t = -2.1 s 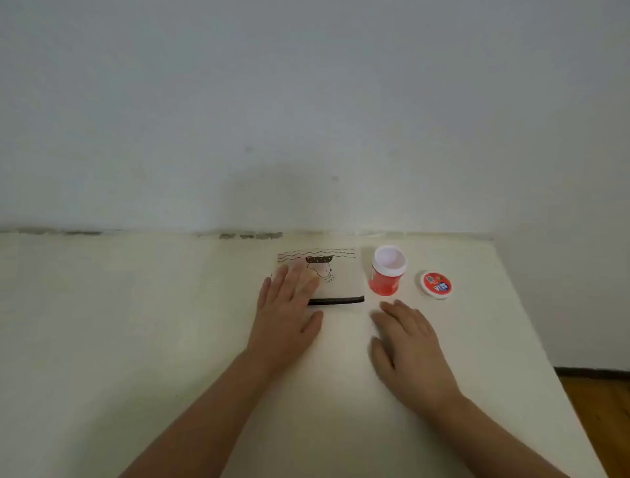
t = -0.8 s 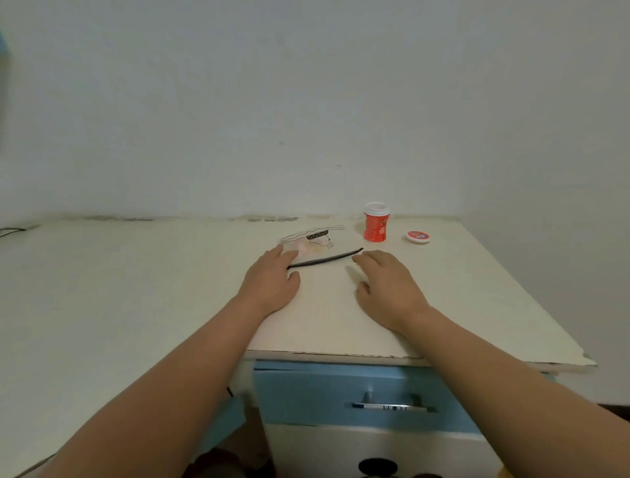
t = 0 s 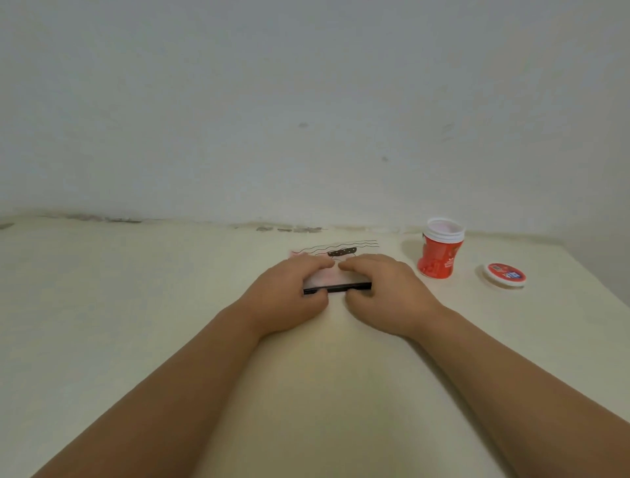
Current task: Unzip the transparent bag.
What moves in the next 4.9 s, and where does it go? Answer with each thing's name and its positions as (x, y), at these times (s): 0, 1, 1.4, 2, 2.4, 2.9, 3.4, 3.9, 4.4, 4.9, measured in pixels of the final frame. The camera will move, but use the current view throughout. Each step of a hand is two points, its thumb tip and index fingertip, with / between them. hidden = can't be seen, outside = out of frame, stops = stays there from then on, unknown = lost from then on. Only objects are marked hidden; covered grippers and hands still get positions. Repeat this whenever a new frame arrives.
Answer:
transparent bag with black zipper: (333, 267) (338, 259) (337, 270) (331, 259) (325, 250) (320, 246) (326, 253) (332, 258) (331, 253) (356, 237)
left hand: (321, 288)/(333, 259) (314, 251)/(315, 261) (328, 270)/(335, 274) (305, 248)/(310, 251) (285, 237)/(288, 241) (264, 230)/(270, 234) (296, 238)/(296, 240) (309, 254)/(308, 257) (307, 247)/(302, 249) (352, 260)/(332, 270)
right hand: (356, 291)/(340, 264) (364, 254)/(354, 249) (334, 268)/(325, 262) (351, 257)/(349, 256) (368, 249)/(364, 247) (379, 245)/(374, 242) (383, 243)/(377, 239) (373, 250)/(364, 238) (342, 262)/(330, 251) (366, 267)/(354, 218)

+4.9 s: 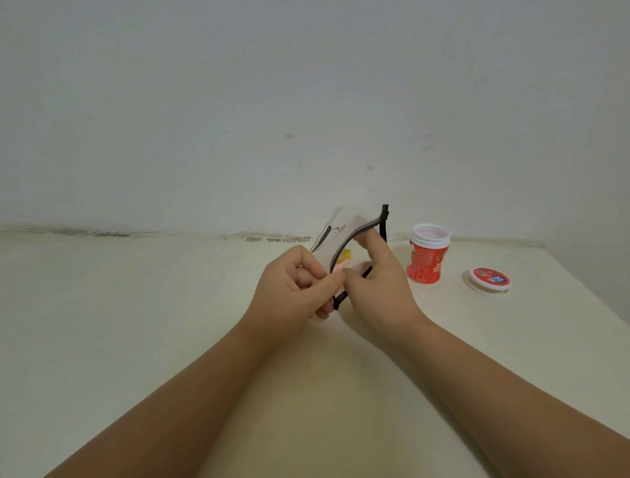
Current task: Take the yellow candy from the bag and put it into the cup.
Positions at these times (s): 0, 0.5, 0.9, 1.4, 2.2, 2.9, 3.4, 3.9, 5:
transparent bag with black zipper: (342, 246) (326, 244) (335, 232) (350, 255) (348, 245) (339, 238) stops
yellow candy: hidden hidden hidden hidden hidden hidden (479, 194) hidden (448, 208)
left hand: (337, 270)/(318, 280) (297, 232)/(326, 259) (306, 225)/(346, 260) (333, 238)/(350, 253) (328, 235)/(354, 264) (316, 232)/(342, 255) (314, 232)/(340, 248) (314, 232)/(340, 250) (313, 232)/(342, 253)
right hand: (352, 276)/(339, 227) (348, 256)/(322, 199) (337, 248)/(319, 241) (356, 275)/(372, 282) (362, 242)/(368, 253) (347, 202)/(345, 223) (468, 190)/(470, 187) (485, 189)/(480, 189) (462, 167)/(439, 173)

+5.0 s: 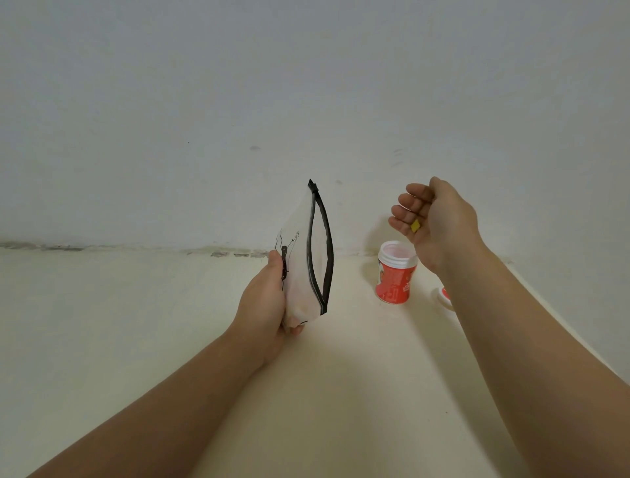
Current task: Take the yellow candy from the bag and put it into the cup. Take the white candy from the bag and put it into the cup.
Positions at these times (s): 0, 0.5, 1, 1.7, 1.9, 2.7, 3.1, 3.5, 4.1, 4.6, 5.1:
transparent bag with black zipper: (304, 256) (303, 256) (292, 252) (286, 253) (283, 253) (294, 263) (302, 269) (295, 266) (296, 262) (290, 260) (293, 255)
red cup with white rim: (396, 273) (396, 273) (385, 273) (330, 292) stops
yellow candy: hidden hidden hidden hidden hidden hidden hidden hidden hidden (289, 245) (357, 221)
left hand: (277, 250)/(308, 271) (276, 250)/(308, 267) (266, 247)/(300, 260) (254, 244)/(292, 261) (248, 244)/(287, 255) (261, 246)/(299, 258) (267, 247)/(302, 260) (265, 248)/(300, 261) (264, 247)/(298, 278) (262, 244)/(302, 275) (255, 248)/(295, 258)
right hand: (428, 184)/(406, 190) (418, 186)/(394, 196) (375, 272)/(368, 233) (330, 220)/(319, 209) (305, 251)/(290, 253) (294, 303)/(295, 304) (306, 296)/(317, 304) (319, 287)/(319, 290) (299, 260)/(303, 274) (279, 249)/(279, 267) (346, 229)/(349, 241)

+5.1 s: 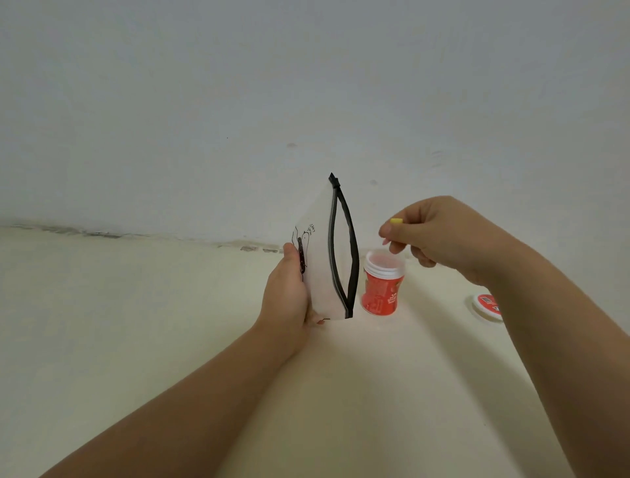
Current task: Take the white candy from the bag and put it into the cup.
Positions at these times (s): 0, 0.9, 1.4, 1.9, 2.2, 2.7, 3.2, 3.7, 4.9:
transparent bag with black zipper: (326, 253) (324, 251) (323, 250) (332, 251) (332, 254) (330, 255) (327, 252) (321, 245) (318, 243)
white candy: hidden hidden hidden hidden hidden hidden hidden (337, 220) (381, 243)
left hand: (290, 244)/(328, 257) (287, 241)/(324, 256) (290, 231)/(339, 247) (302, 239)/(337, 285) (305, 240)/(338, 288) (306, 239)/(343, 281) (301, 238)/(340, 279) (291, 238)/(324, 272) (287, 238)/(321, 261)
right hand: (384, 229)/(386, 242) (375, 220)/(369, 223) (350, 273)/(314, 278) (329, 291)/(331, 292) (337, 285)/(351, 297) (335, 288)/(337, 293) (342, 278)/(350, 291) (334, 222)/(331, 237) (376, 249)/(384, 257)

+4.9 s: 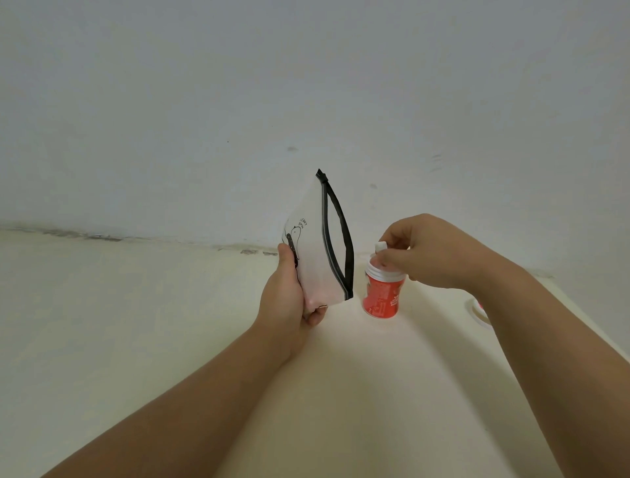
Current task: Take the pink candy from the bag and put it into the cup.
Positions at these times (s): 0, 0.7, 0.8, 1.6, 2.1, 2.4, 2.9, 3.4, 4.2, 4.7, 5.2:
transparent bag with black zipper: (318, 246) (318, 246) (320, 246) (332, 263) (328, 262) (328, 261) (323, 252) (325, 252) (323, 252) (333, 266) (335, 270)
white candy: hidden hidden hidden hidden hidden hidden (355, 217) (385, 252) hidden hidden hidden
left hand: (287, 241)/(321, 265) (286, 239)/(322, 268) (290, 239)/(330, 263) (298, 241)/(332, 257) (298, 242)/(336, 262) (297, 243)/(336, 275) (290, 244)/(328, 272) (290, 244)/(330, 271) (287, 243)/(326, 268) (310, 240)/(343, 268) (307, 245)/(344, 265)
right hand: (376, 253)/(384, 260) (359, 235)/(336, 235) (348, 250)/(326, 247) (343, 290)/(344, 310) (356, 283)/(346, 293) (350, 279)/(343, 287) (346, 221)/(340, 222) (378, 256)/(375, 259) (359, 225)/(356, 231) (341, 296)/(349, 307) (372, 279)/(361, 292)

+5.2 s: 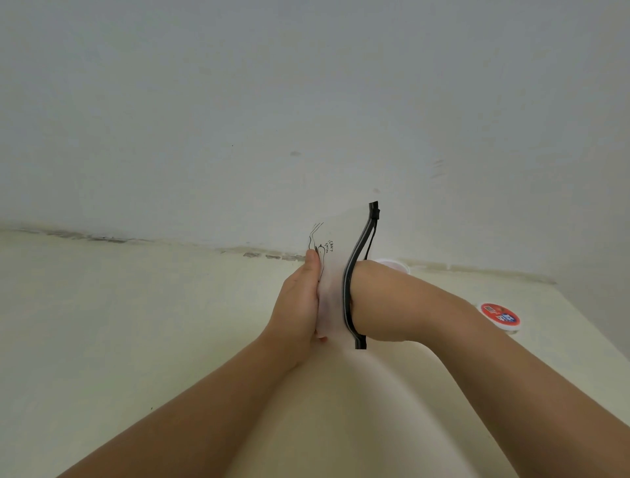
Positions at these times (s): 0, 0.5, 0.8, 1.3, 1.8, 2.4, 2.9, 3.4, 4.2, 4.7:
transparent bag with black zipper: (338, 274) (333, 273) (328, 266) (318, 260) (319, 257) (323, 259) (324, 259) (324, 259) (339, 245) (346, 269)
pink candy: hidden hidden hidden (317, 260) (347, 229) (387, 254) (391, 261) hidden hidden hidden
left hand: (310, 249)/(347, 270) (308, 249)/(343, 266) (302, 246)/(345, 268) (291, 243)/(333, 273) (289, 246)/(327, 270) (290, 248)/(328, 266) (291, 247)/(329, 266) (292, 247)/(330, 263) (306, 243)/(346, 287) (317, 249)/(349, 275)
right hand: (375, 284)/(364, 297) (349, 294)/(356, 307) (353, 285)/(351, 300) (328, 261)/(327, 283) (342, 233)/(331, 236) (386, 258)/(378, 263) (384, 264)/(376, 265) (393, 248)/(378, 249) (367, 266)/(335, 269) (342, 303)/(353, 310)

